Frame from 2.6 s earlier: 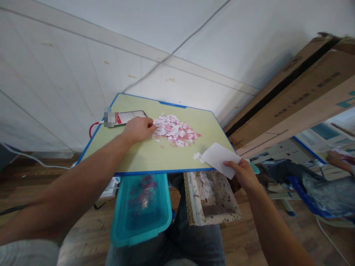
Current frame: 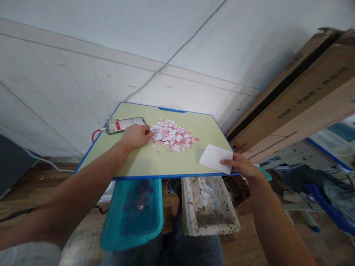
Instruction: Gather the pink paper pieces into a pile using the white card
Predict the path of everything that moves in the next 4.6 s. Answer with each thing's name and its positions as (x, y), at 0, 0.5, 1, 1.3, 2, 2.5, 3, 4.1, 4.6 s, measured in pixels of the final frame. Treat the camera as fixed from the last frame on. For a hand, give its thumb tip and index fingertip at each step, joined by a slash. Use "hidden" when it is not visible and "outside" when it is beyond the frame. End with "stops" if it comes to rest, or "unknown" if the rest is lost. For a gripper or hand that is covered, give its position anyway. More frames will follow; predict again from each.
white card: (216, 159) (189, 145) (182, 140) (181, 137) (172, 146) (169, 148) (173, 145) (165, 144) (163, 140)
pile of pink and white paper pieces: (172, 135) (167, 134) (166, 135) (166, 135) (167, 133) (166, 133) stops
left hand: (152, 132)/(147, 136) (150, 131)/(147, 135) (149, 131)/(146, 135) (148, 131)/(146, 135) (147, 130)/(145, 134) (147, 130)/(145, 134) (147, 130)/(145, 133) (147, 129)/(145, 132) (145, 127)/(144, 131)
right hand: (220, 162)/(218, 158) (193, 150)/(194, 148) (185, 144)/(187, 142) (184, 142)/(186, 143) (177, 149)/(177, 148) (173, 152)/(173, 149) (176, 148)/(177, 148) (170, 147)/(171, 147) (168, 143)/(169, 142)

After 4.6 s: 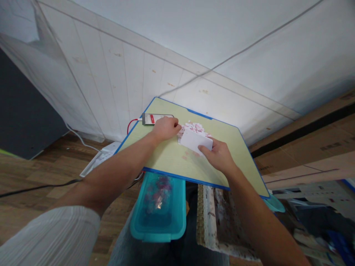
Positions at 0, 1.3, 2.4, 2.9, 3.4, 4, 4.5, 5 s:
white card: (196, 143) (202, 145) (208, 153) (207, 155) (210, 152) (201, 148) (194, 146) (194, 152)
pile of pink and white paper pieces: (194, 133) (195, 135) (196, 135) (197, 136) (196, 135) (196, 135) (197, 135) (199, 139)
left hand: (179, 126)/(176, 129) (179, 126)/(176, 129) (180, 126)/(176, 129) (182, 133)/(177, 134) (182, 134)/(177, 135) (182, 134)/(177, 134) (182, 132)/(176, 134) (181, 131)/(176, 134)
right hand: (202, 147)/(201, 146) (207, 151)/(207, 152) (213, 159)/(213, 160) (212, 160)/(212, 161) (213, 158)/(213, 157) (205, 154)/(205, 154) (200, 152)/(200, 154) (199, 155)/(195, 156)

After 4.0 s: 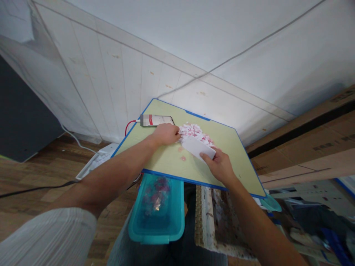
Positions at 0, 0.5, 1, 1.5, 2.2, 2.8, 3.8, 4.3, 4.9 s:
white card: (199, 149) (192, 147) (192, 153) (196, 155) (188, 160) (190, 161) (179, 179) (193, 171) (185, 174)
right hand: (203, 155)/(203, 155) (198, 152)/(198, 154) (197, 155)/(193, 157) (199, 157)/(195, 158) (193, 168)/(194, 172) (192, 165)/(195, 164) (185, 185)/(190, 180) (197, 176)/(199, 171) (191, 180)/(195, 174)

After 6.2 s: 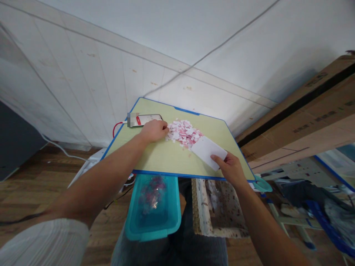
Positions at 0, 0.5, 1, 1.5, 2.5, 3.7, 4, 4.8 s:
white card: (209, 152) (218, 162) (213, 152) (222, 161) (213, 151) (221, 158) (221, 156) (228, 161)
right hand: (213, 156)/(212, 155) (223, 165)/(222, 164) (217, 156)/(217, 155) (228, 164)/(227, 163) (218, 155)/(218, 154) (228, 158)/(227, 158) (226, 158)/(226, 158) (234, 162)/(233, 161)

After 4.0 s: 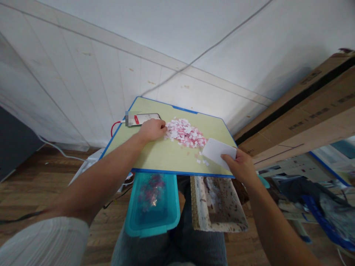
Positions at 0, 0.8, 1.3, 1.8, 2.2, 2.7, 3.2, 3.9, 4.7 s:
white card: (219, 154) (226, 158) (229, 163) (219, 152) (229, 162) (214, 150) (212, 148) (223, 159) (231, 161)
left hand: (166, 128)/(163, 131) (166, 128)/(162, 131) (166, 128)/(162, 131) (158, 138)/(156, 138) (154, 146)/(154, 140) stops
right hand: (224, 156)/(223, 156) (231, 159)/(231, 158) (236, 165)/(234, 164) (226, 155)/(224, 152) (238, 167)/(233, 161) (222, 155)/(219, 151) (220, 154)/(217, 151) (230, 162)/(225, 156) (237, 164)/(234, 159)

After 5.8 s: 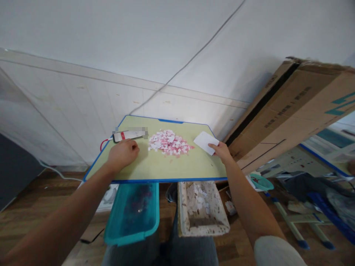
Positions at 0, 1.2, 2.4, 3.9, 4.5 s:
white card: (206, 143) (205, 160) (196, 163) (179, 166) (167, 167)
right hand: (209, 145)/(209, 144) (209, 161)/(209, 159) (199, 167)/(201, 168) (180, 169)/(184, 171) (168, 170)/(171, 169)

